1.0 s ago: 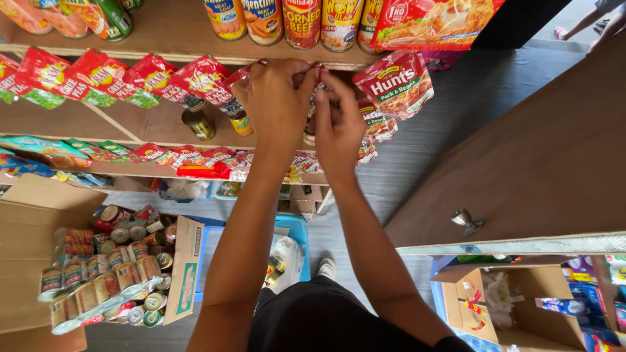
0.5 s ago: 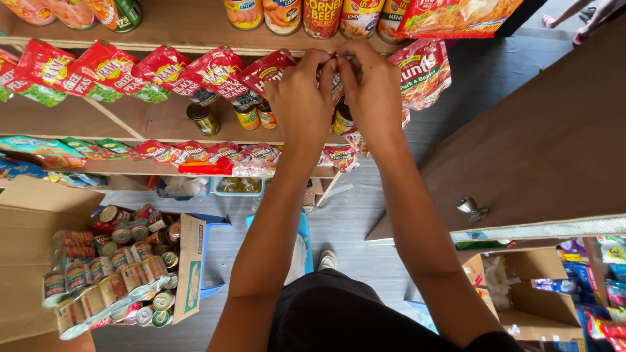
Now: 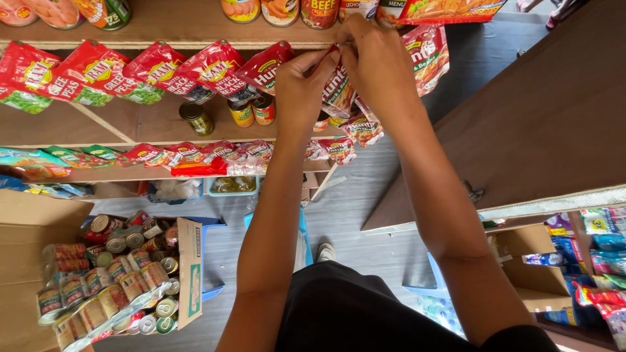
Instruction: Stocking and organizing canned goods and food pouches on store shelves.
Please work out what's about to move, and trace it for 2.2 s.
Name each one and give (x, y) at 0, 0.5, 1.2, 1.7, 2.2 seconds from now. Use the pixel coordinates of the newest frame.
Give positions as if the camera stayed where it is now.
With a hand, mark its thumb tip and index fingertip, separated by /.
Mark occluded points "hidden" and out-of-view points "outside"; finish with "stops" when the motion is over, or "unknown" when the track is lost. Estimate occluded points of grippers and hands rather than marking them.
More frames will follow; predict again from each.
red Hunt's pork and beans pouch: (337, 90) (338, 90) (300, 131) (310, 133) (339, 135)
left hand: (335, 55)/(339, 50) (336, 61)/(337, 54) (304, 114)/(305, 103) (276, 63)/(257, 49) (280, 56)/(257, 47)
right hand: (344, 44)/(346, 36) (344, 51)/(349, 46) (310, 107)/(315, 102) (328, 115)/(331, 112) (325, 134)/(327, 129)

